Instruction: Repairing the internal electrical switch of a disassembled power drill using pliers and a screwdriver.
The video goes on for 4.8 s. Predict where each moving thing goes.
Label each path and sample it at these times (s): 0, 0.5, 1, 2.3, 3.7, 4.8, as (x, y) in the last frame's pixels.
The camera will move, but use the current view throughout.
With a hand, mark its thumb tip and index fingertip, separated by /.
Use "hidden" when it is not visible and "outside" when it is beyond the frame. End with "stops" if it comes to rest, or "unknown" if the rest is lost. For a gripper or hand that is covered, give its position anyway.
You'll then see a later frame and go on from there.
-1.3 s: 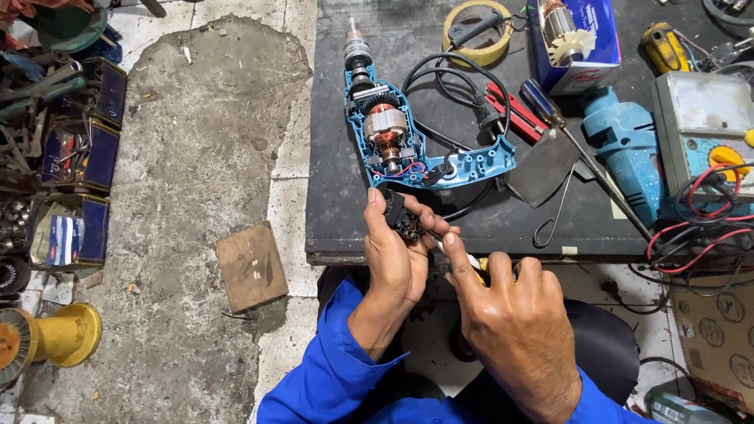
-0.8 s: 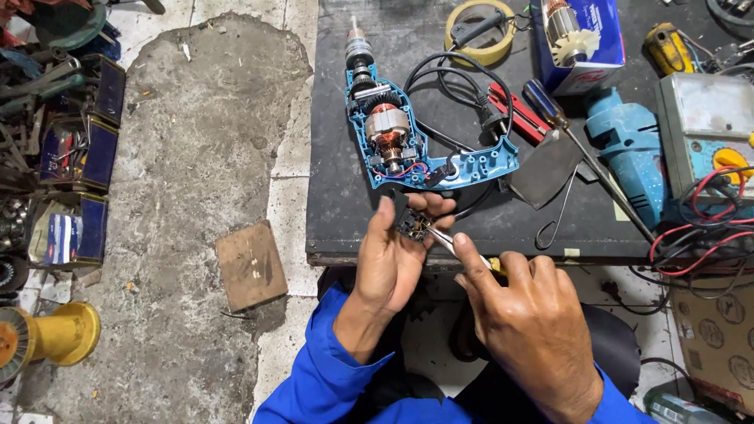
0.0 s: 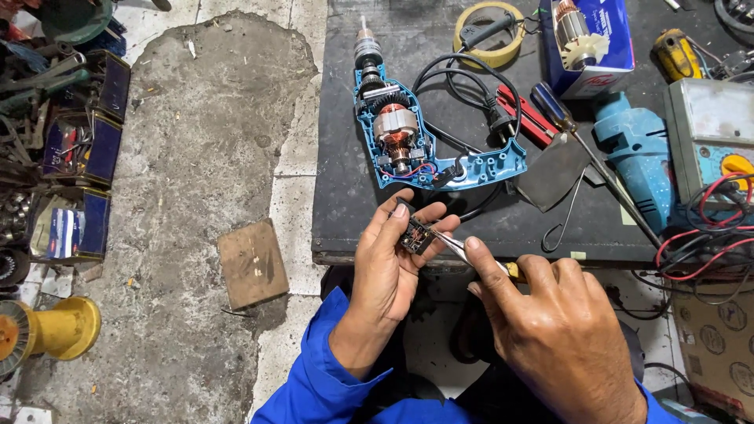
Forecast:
small black drill trigger switch: (413, 232) (414, 232) (414, 230) (408, 223) (410, 222) (395, 223)
left hand: (402, 209)/(410, 197) (402, 208)/(405, 193) (409, 217)/(406, 193) (425, 233)/(402, 194) (412, 234)/(409, 189) (431, 224)/(396, 191)

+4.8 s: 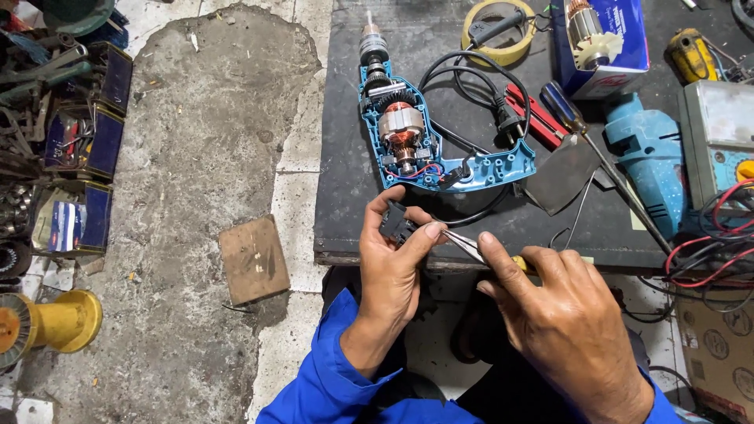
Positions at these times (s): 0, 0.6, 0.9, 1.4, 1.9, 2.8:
small black drill trigger switch: (399, 225) (402, 229) (427, 237) (429, 236) (435, 239) (414, 221)
yellow-handled needle-nose pliers: (514, 260) (520, 249) (507, 244) (498, 260) (502, 261) (524, 246)
left hand: (436, 227)/(401, 192) (445, 231)/(411, 196) (471, 244)/(443, 205) (473, 246)/(446, 204) (477, 246)/(463, 220) (455, 218)/(439, 205)
right hand: (483, 285)/(483, 237) (515, 266)/(510, 231) (483, 259)/(489, 235) (492, 258)/(482, 247) (491, 256)/(485, 246) (504, 256)/(509, 223)

